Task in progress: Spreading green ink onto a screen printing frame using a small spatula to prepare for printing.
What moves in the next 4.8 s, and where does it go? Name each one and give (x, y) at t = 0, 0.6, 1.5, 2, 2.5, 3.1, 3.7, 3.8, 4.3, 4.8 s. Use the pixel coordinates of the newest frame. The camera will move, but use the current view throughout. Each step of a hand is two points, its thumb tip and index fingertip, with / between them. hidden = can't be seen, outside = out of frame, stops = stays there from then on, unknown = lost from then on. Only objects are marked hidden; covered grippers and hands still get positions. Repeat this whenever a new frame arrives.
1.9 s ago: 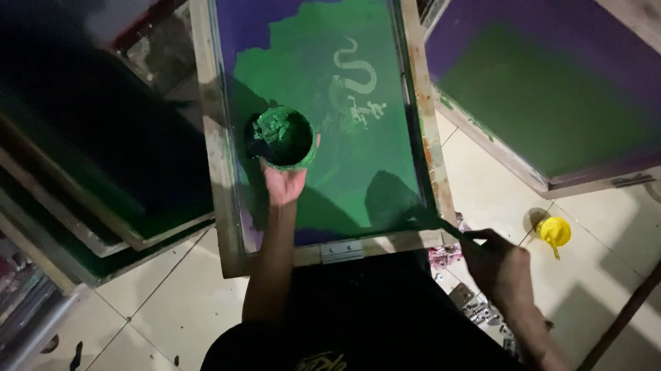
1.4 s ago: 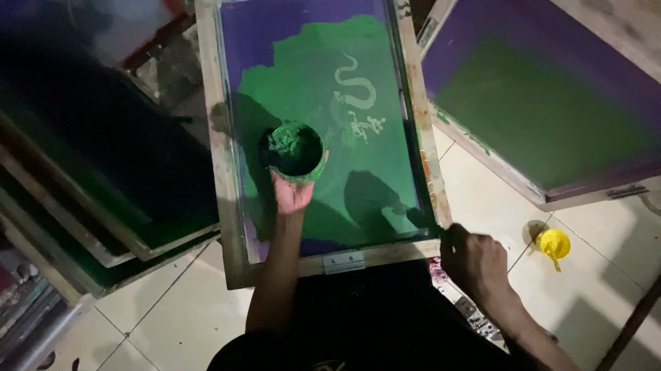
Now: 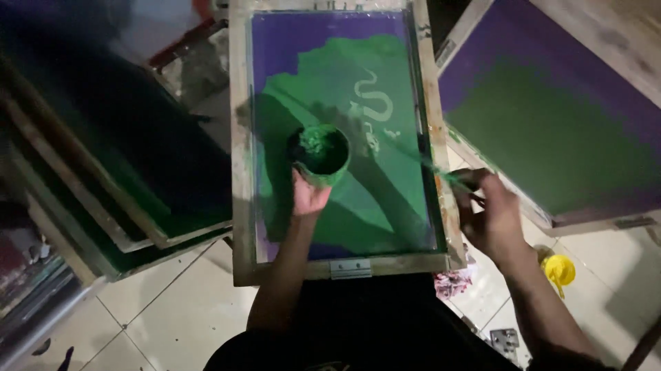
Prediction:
round tub of green ink: (320, 155) (336, 162) (285, 155) (312, 158) (312, 160) (313, 155) (310, 160) (308, 158) (305, 154) (304, 152)
small ink-covered spatula: (434, 169) (424, 171) (447, 225) (429, 222) (407, 167) (442, 213) (429, 133) (425, 123) (424, 109) (419, 121)
left hand: (310, 156)/(326, 138) (301, 160)/(320, 142) (272, 168)/(291, 147) (288, 164)/(306, 152) (285, 169)/(300, 150) (300, 176)/(309, 155) (287, 167)/(297, 147) (287, 165)/(296, 145) (283, 177)/(290, 156) (284, 170)/(291, 153)
right hand: (454, 185)/(458, 177) (474, 179)/(451, 186) (473, 238)/(470, 232) (443, 250)/(444, 232) (424, 178)/(422, 168) (455, 238)/(461, 225) (436, 143)/(445, 148) (435, 135)/(444, 141) (439, 122)/(447, 130) (433, 142)/(438, 143)

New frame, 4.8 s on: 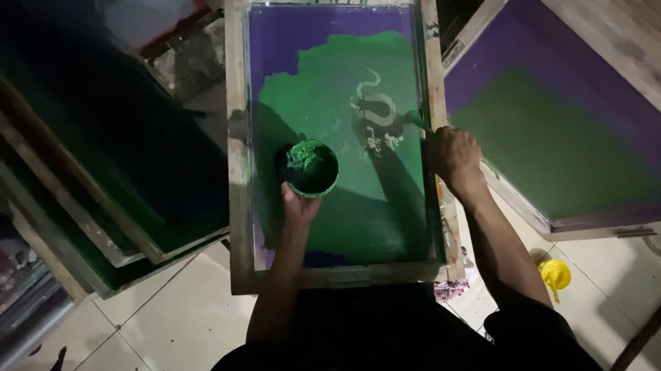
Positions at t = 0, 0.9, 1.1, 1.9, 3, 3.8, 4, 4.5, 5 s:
round tub of green ink: (310, 168) (311, 169) (311, 170) (324, 166) (243, 161) hidden hidden hidden hidden
small ink-covered spatula: (424, 127) (434, 105) (437, 90) (398, 175) (352, 103) (343, 90) (336, 96) (341, 96) (336, 79)
left hand: (288, 187)/(296, 170) (290, 187)/(296, 170) (290, 180)/(295, 164) (300, 172)/(314, 151) (228, 168)/(239, 146) unknown
right hand: (439, 149)/(443, 150) (443, 112)/(450, 119) (448, 109)/(453, 104) (434, 188)/(438, 187) (384, 123)/(380, 102) (365, 98)/(359, 88) (358, 114)/(357, 102) (359, 109)/(363, 103) (356, 103)/(357, 86)

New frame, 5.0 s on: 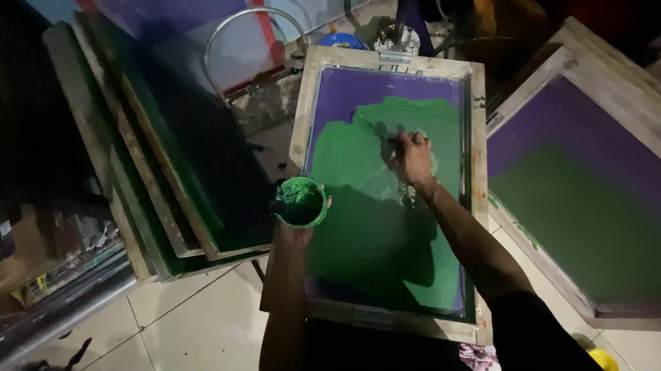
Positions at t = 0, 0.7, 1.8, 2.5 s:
small ink-covered spatula: (380, 134) (361, 159) (364, 137) (346, 155)
right hand: (395, 156)/(398, 142) (382, 175)/(381, 161) (367, 163)/(380, 138) (361, 167)/(362, 158)

